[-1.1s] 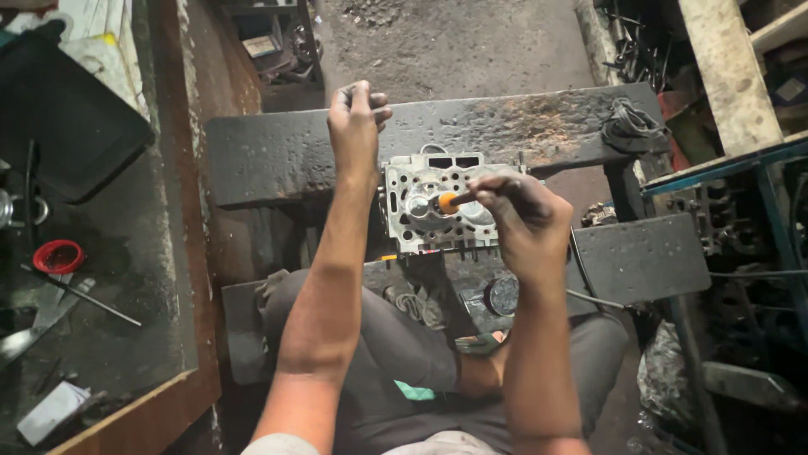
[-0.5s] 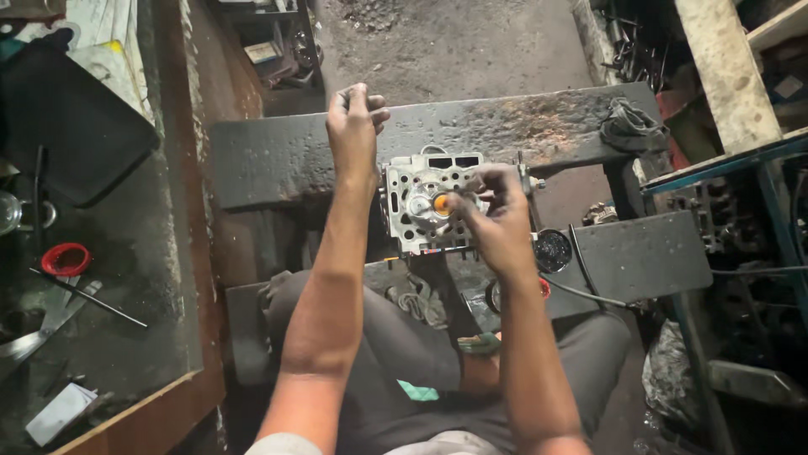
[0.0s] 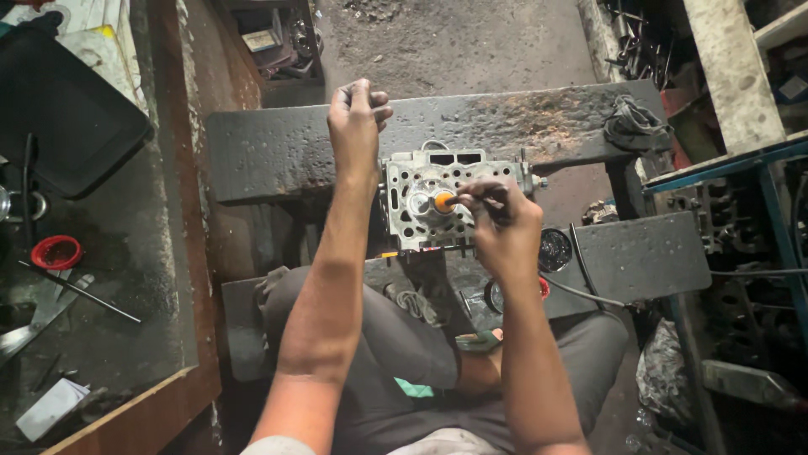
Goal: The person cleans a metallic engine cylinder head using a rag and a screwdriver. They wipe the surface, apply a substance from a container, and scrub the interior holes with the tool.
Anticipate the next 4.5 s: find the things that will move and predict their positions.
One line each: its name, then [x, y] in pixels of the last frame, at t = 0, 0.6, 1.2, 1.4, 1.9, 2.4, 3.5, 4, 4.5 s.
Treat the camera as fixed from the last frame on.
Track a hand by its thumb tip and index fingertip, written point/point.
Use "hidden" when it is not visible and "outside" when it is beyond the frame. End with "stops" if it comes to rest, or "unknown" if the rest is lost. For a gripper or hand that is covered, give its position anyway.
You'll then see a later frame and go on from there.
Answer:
left hand: [361, 83]/[372, 87] [360, 86]/[371, 90] [342, 75]/[351, 80] [346, 76]/[356, 80] [346, 75]/[357, 80] [348, 74]/[358, 79] [346, 81]/[355, 85] [343, 71]/[354, 75] [342, 71]/[353, 75]
right hand: [468, 198]/[473, 192] [466, 190]/[458, 179] [467, 196]/[463, 189] [448, 185]/[479, 184] [488, 183]/[495, 176] [462, 193]/[453, 188] [474, 181]/[466, 182] [476, 187]/[468, 182] [466, 197]/[486, 153]

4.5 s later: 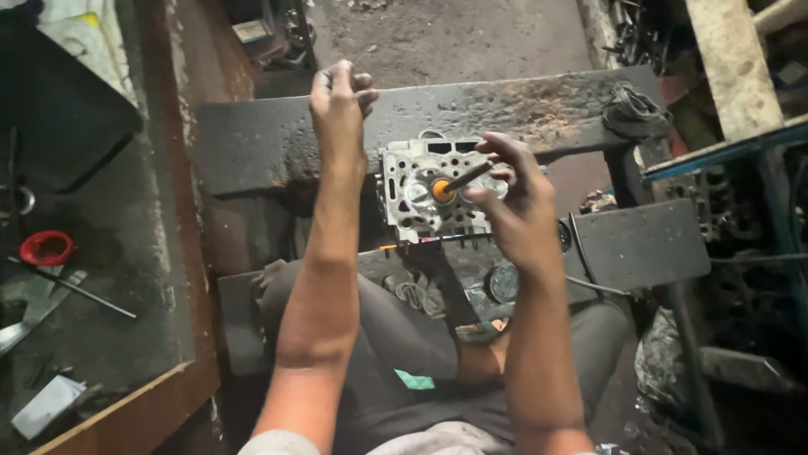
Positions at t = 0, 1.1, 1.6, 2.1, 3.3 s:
valve lapping stick with orange suction cup: [462, 179] [462, 181] [461, 183] [462, 197] [451, 183]
right hand: [468, 190]/[489, 145] [469, 171]/[461, 169] [476, 186]/[479, 176] [458, 199]/[475, 190] [469, 180]/[478, 167]

